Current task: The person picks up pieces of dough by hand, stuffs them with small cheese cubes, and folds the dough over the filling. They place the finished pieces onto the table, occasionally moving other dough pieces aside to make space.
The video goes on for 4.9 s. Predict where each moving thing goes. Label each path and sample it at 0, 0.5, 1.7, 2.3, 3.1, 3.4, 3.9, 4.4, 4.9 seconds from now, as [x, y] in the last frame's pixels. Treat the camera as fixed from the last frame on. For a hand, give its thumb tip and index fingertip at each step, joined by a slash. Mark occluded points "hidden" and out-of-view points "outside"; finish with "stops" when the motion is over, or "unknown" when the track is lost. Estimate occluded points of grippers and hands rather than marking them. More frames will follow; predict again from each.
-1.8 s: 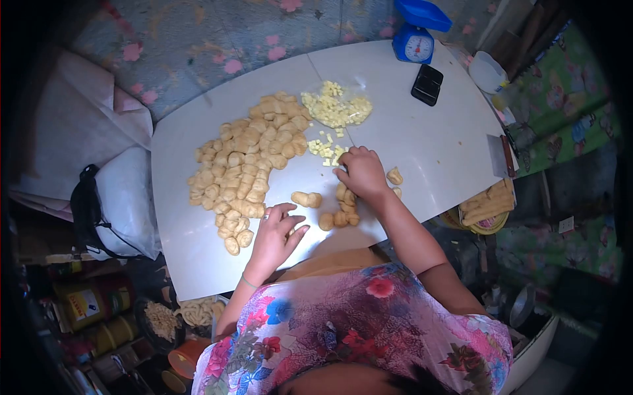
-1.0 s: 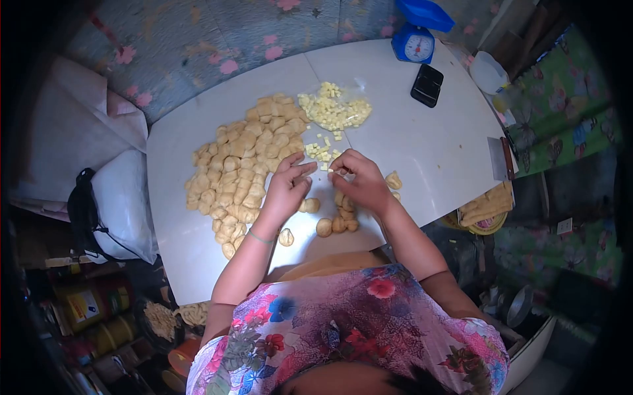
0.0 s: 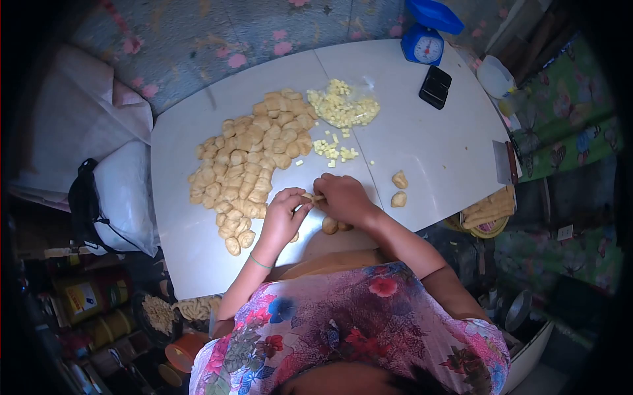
dough piece: [318, 200] [407, 166] hidden [400, 180] stops
dough piece: [306, 198] [308, 196] [291, 213] [308, 215] [308, 215] [308, 215] [308, 215] hidden hidden
dough piece: [329, 225] [329, 225] [329, 225] [329, 225] [330, 226] [324, 228] [323, 231] [323, 200] [311, 201]
dough piece: [348, 195] [348, 195] [348, 195] [348, 195] [348, 195] [348, 195] [343, 194] [350, 199] [328, 204]
dough piece: [358, 222] [358, 222] [358, 222] [358, 222] [358, 222] [358, 222] [358, 222] [365, 205] [373, 186]
left hand: [307, 206]/[306, 202] [309, 198]/[305, 192] [293, 215]/[295, 199] [338, 215]/[343, 220] [331, 230]/[327, 219] [325, 235]/[332, 229] [331, 238]/[329, 228] [337, 202]/[333, 189] [317, 203]/[316, 191]
right hand: [318, 197]/[323, 195] [409, 170]/[402, 161] [379, 167]/[374, 162] [348, 215]/[336, 199] [356, 200]/[354, 196] [353, 202]/[353, 197] [346, 204]/[343, 197] [355, 197]/[349, 191] [377, 169]/[372, 165]

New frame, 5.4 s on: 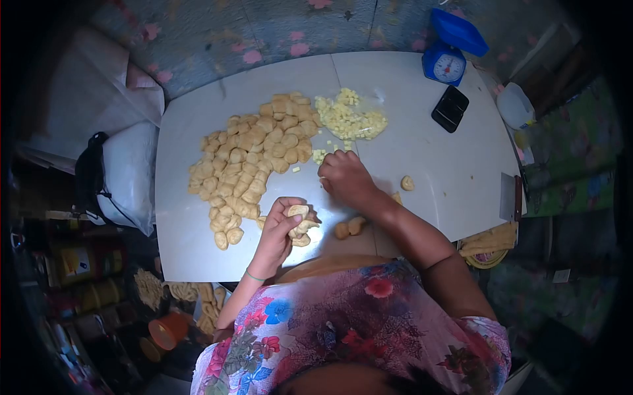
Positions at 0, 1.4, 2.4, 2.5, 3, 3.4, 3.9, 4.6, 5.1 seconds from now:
dough piece: [298, 211] [298, 201] [291, 195] [290, 198] [311, 192] stops
dough piece: [303, 226] [303, 219] [294, 210] [304, 204] [344, 181] hidden hidden hidden hidden
dough piece: hidden hidden hidden hidden hidden [299, 214] [289, 222] [287, 223] [294, 211]
small cheese cube: hidden hidden hidden hidden hidden hidden hidden [310, 175] [308, 192]
left hand: [299, 216]/[300, 203] [292, 201]/[301, 191] [285, 204]/[289, 186] [291, 204]/[294, 187] [303, 229]/[306, 214] [291, 210]/[296, 204] [302, 262]/[307, 248] [279, 231]/[279, 218] [286, 218]/[291, 206]
right hand: [328, 185]/[332, 181] [320, 205]/[315, 191] [336, 215]/[332, 191] [319, 215]/[318, 192] [346, 191]/[342, 183] [310, 179]/[303, 173] [296, 177]/[288, 174] [313, 189]/[310, 175] [316, 201]/[307, 189]

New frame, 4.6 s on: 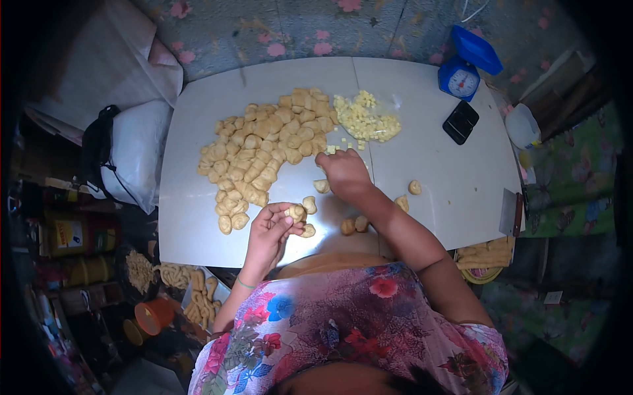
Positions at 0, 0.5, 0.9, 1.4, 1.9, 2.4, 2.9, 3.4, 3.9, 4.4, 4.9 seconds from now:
dough piece: [296, 212] [305, 200] [308, 204] [307, 207] [281, 238] [219, 262] [209, 257] [257, 245] [246, 217] hidden hidden
dough piece: hidden hidden hidden hidden [239, 220] [239, 220] [242, 219] [302, 239] [330, 217] [416, 195] hidden
small cheese cube: [324, 168] [324, 181] [314, 204] hidden hidden hidden hidden hidden hidden hidden hidden
left hand: [289, 218]/[290, 205] [299, 205]/[304, 194] [311, 208]/[309, 193] [308, 214]/[307, 200] [275, 243]/[276, 233] [214, 263]/[217, 254] [209, 251]/[210, 255] [269, 250]/[268, 234] [247, 223]/[243, 212] [274, 221]/[265, 214] [325, 183]/[317, 173]
right hand: [326, 182]/[324, 167] [331, 191]/[323, 178] [319, 207]/[315, 196] [312, 213]/[303, 200] [299, 216]/[294, 189] [238, 222]/[238, 213] [237, 229]/[233, 223] [299, 240]/[294, 236] [340, 218]/[333, 214] [414, 197]/[423, 186] [406, 195]/[406, 179]

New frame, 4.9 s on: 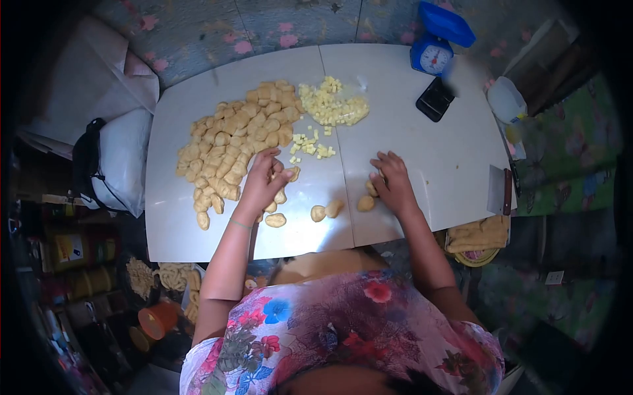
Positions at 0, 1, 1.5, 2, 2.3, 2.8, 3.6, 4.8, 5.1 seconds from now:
handful of dough pieces: hidden [260, 200] [208, 222] [75, 338] hidden hidden hidden hidden hidden
left hand: [289, 171]/[281, 162] [261, 190]/[246, 178] [202, 226]/[200, 205] [74, 330]/[64, 339] [118, 352]/[115, 354] [178, 359]/[181, 350] [226, 320]/[239, 301] [159, 349]/[151, 349] outside
right hand: [377, 177]/[376, 160] [254, 199]/[251, 182] [208, 236]/[221, 201] [74, 344]/[63, 326] [101, 329]/[90, 317] [167, 302]/[163, 292] [287, 301]/[282, 289] [375, 346]/[373, 337] [360, 326]/[351, 314]

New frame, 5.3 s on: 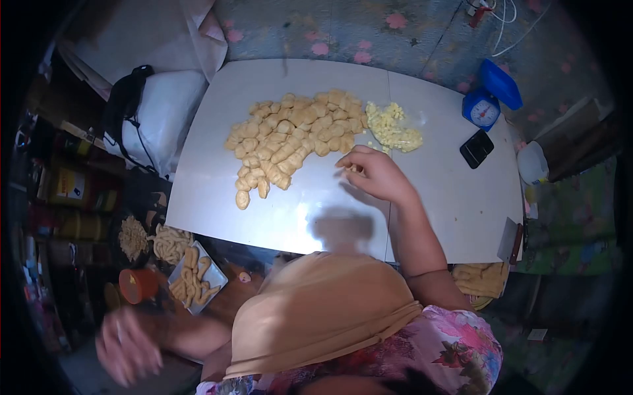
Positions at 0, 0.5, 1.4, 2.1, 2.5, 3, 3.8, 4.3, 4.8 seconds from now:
dough piece: [242, 199] [242, 199] [234, 195] [219, 204] [219, 196] [244, 217] [237, 210] stops
dough piece: hidden hidden [266, 175] [257, 174] [274, 165] [310, 205] [292, 224] stops
left hand: [124, 360]/[129, 367] [245, 204]/[230, 196] [230, 193]/[230, 187] [214, 201]/[222, 193] [214, 200]/[224, 191] [241, 218]/[243, 210] [240, 198]/[245, 203] [230, 185]/[231, 181] [238, 185]/[236, 180]
right hand: [349, 179]/[343, 172] [341, 171]/[343, 166] [278, 186]/[279, 178] [253, 175]/[257, 160] [273, 165]/[273, 161] [303, 205]/[306, 201] [243, 203]/[244, 191] [264, 188]/[262, 180] [248, 200]/[249, 192]

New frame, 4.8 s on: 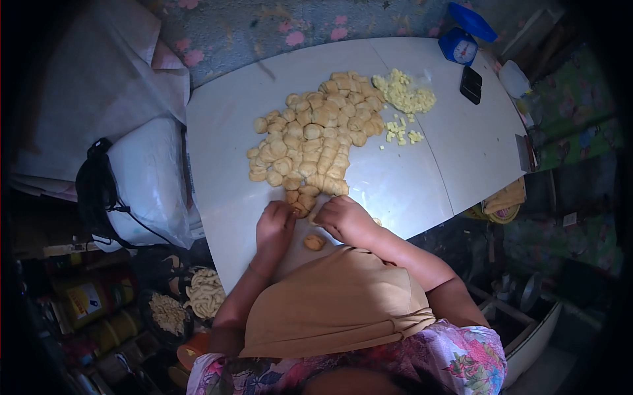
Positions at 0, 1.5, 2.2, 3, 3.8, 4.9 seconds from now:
dough piece: [298, 210] [295, 234] [356, 216] [346, 224] [346, 224] hidden
dough piece: hidden hidden hidden [304, 171] [358, 181] [364, 203]
left hand: [296, 216]/[292, 211] [286, 239]/[286, 227] [355, 224]/[355, 219] [303, 217]/[305, 214] [344, 194]/[348, 192] [364, 212]/[361, 204]
right hand: [322, 226]/[318, 217] [393, 202]/[389, 195] [369, 219]/[361, 206] [310, 172]/[306, 164] [365, 183]/[357, 177] [368, 205]/[355, 191]

